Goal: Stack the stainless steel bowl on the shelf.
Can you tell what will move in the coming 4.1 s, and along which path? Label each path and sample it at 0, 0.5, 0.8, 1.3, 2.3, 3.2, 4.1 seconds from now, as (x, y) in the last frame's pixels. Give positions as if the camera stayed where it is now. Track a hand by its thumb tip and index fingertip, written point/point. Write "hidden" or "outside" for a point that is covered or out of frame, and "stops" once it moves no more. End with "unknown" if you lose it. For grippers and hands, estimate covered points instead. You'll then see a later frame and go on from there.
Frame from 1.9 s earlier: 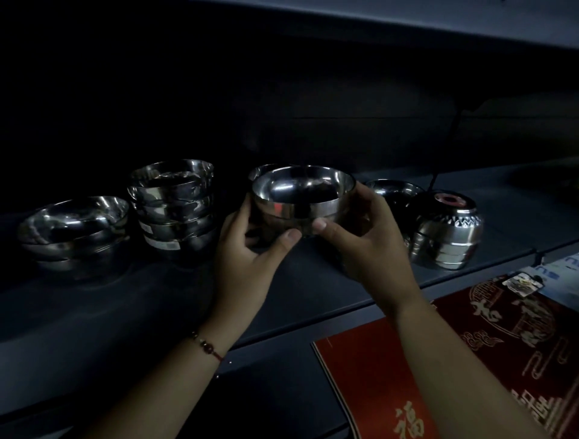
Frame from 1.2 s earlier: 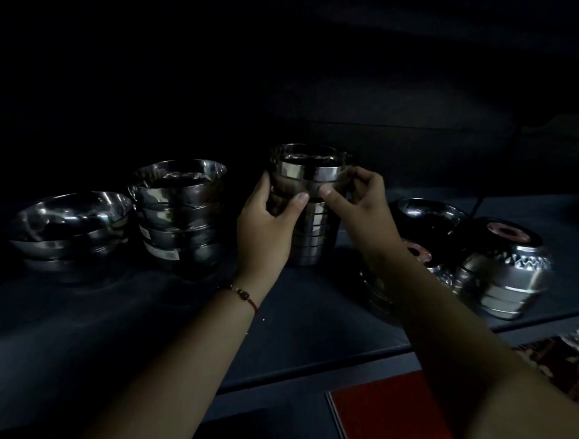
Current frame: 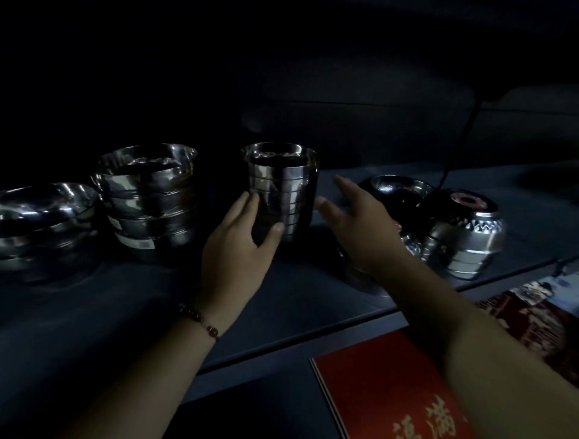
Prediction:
stainless steel bowl: (405, 244) (405, 244) (396, 248) (402, 230) (280, 270) (288, 189) (278, 138)
left hand: (281, 222)/(255, 188) (376, 279)/(362, 224) (382, 286)/(357, 216) (386, 272)/(352, 199) (285, 323)/(253, 253) (280, 237)/(238, 168) (272, 163)/(253, 141)
right hand: (318, 197)/(338, 173) (388, 274)/(414, 225) (390, 278)/(423, 229) (401, 278)/(441, 206) (342, 236)/(325, 278) (309, 215)/(326, 173) (295, 163)/(299, 146)

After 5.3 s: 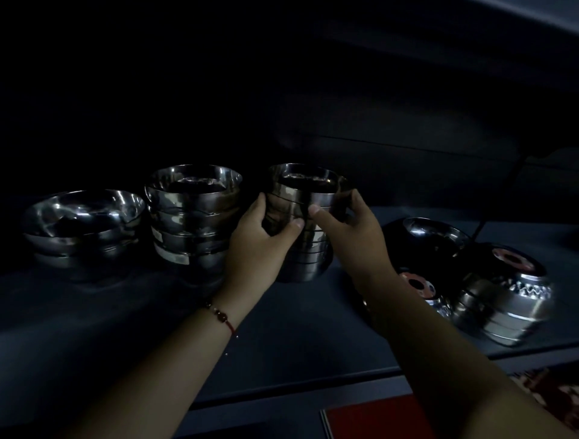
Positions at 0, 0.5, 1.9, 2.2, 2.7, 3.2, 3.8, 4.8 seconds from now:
stainless steel bowl: (422, 297) (422, 297) (422, 298) (414, 328) (335, 317) (331, 267) (327, 156) (313, 173)
left hand: (303, 215)/(266, 187) (337, 314)/(323, 267) (406, 332)/(378, 260) (384, 380)/(372, 283) (337, 388)/(307, 286) (290, 293)/(271, 229) (291, 183)/(268, 152) (312, 238)/(290, 193)
right hand: (313, 207)/(321, 199) (354, 323)/(372, 283) (442, 333)/(464, 275) (456, 310)/(440, 314) (401, 296)/(385, 322) (336, 317)/(387, 240) (334, 195)/(366, 162) (351, 244)/(369, 211)

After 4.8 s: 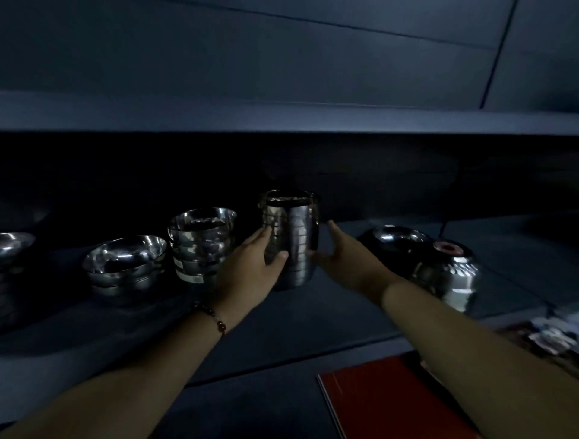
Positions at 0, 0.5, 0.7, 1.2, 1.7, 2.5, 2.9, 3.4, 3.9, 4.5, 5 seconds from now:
stainless steel bowl: (450, 262) (450, 262) (450, 262) (450, 262) (469, 262) (459, 304) (410, 291) (420, 248) (411, 219) (384, 248) (383, 247)
left hand: (285, 248)/(268, 220) (431, 362)/(413, 296) (458, 362)/(440, 297) (441, 305)/(423, 263) (461, 288)/(436, 243) (448, 359)/(446, 271) (410, 308)/(384, 284) (427, 269)/(399, 250) (424, 237)/(398, 227) (392, 265)/(370, 252) (430, 300)/(422, 263)
right hand: (312, 249)/(326, 224) (472, 404)/(486, 332) (493, 406)/(507, 333) (451, 298)/(471, 273) (467, 299)/(505, 260) (499, 298)/(492, 321) (453, 294)/(452, 278) (439, 272)/(443, 239) (417, 236)/(422, 219) (403, 286)/(404, 243) (433, 315)/(444, 273)

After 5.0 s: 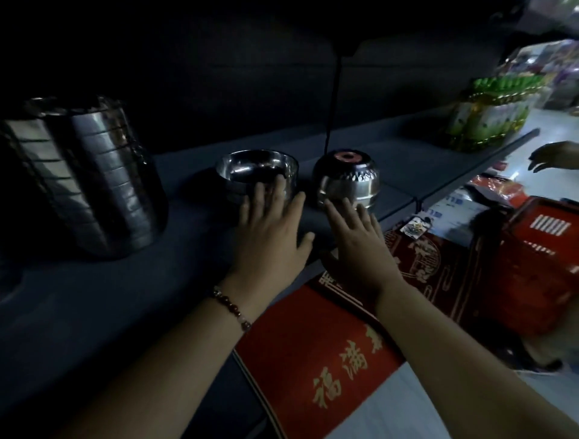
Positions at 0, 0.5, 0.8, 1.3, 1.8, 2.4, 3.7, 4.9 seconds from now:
stainless steel bowl: (347, 174) (347, 174) (354, 170) (362, 158) (415, 167) (374, 224) (240, 132) (252, 158)
left hand: (313, 229)/(301, 184) (351, 203)/(326, 163) (355, 202)/(319, 164) (360, 193)/(341, 144) (384, 224)/(394, 162) (386, 285)/(359, 215) (253, 168)/(217, 142) (329, 234)/(318, 190)
right hand: (319, 245)/(327, 193) (365, 215)/(383, 172) (356, 208)/(376, 166) (367, 206)/(397, 162) (458, 164)/(458, 149) (418, 200)/(401, 229) (269, 167)/(285, 124) (339, 225)/(353, 176)

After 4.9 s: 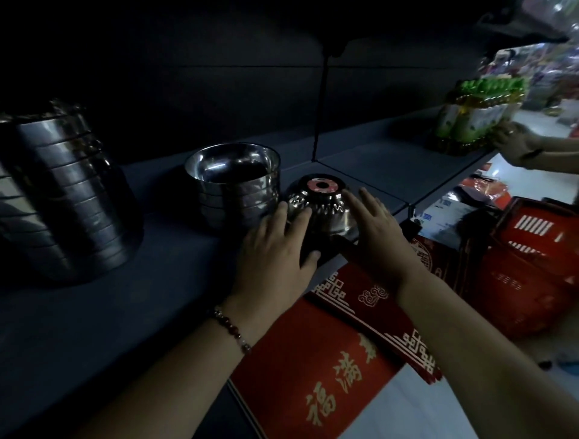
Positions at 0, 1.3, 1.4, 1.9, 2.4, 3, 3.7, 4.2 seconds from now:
stainless steel bowl: (321, 205) (379, 178) (387, 178) (388, 307) (305, 238) (226, 147) (234, 153) (223, 156)
left hand: (319, 248)/(307, 201) (358, 248)/(354, 172) (358, 253)/(352, 170) (388, 390)/(367, 264) (305, 281)/(247, 175) (219, 184)/(152, 124) (234, 180)/(191, 150) (176, 284)/(145, 223)
right hand: (330, 238)/(343, 185) (390, 231)/(439, 144) (406, 221)/(445, 146) (407, 249)/(398, 264) (328, 264)/(359, 180) (263, 173)/(298, 102) (263, 156)/(267, 136) (232, 241)/(240, 186)

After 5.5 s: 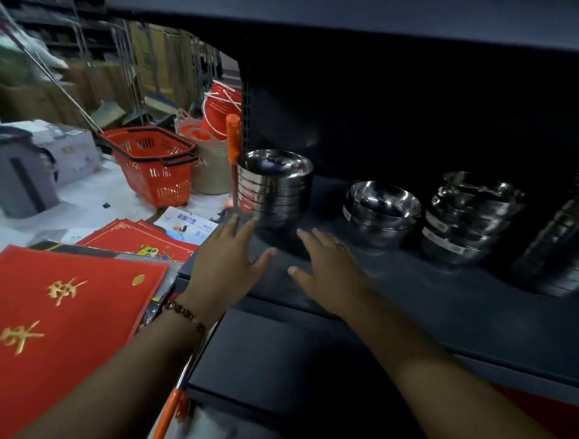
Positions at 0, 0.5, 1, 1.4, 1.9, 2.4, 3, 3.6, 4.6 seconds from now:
stack of large steel bowls: (273, 188) (269, 185) (275, 194) (256, 213) hidden outside outside outside hidden
left hand: (274, 248)/(254, 212) (259, 196)/(222, 174) (280, 223)/(252, 181) (255, 270)/(217, 192) unknown
right hand: (289, 266)/(299, 224) (291, 174)/(294, 183) (300, 179)/(295, 192) (262, 256)/(307, 209) unknown

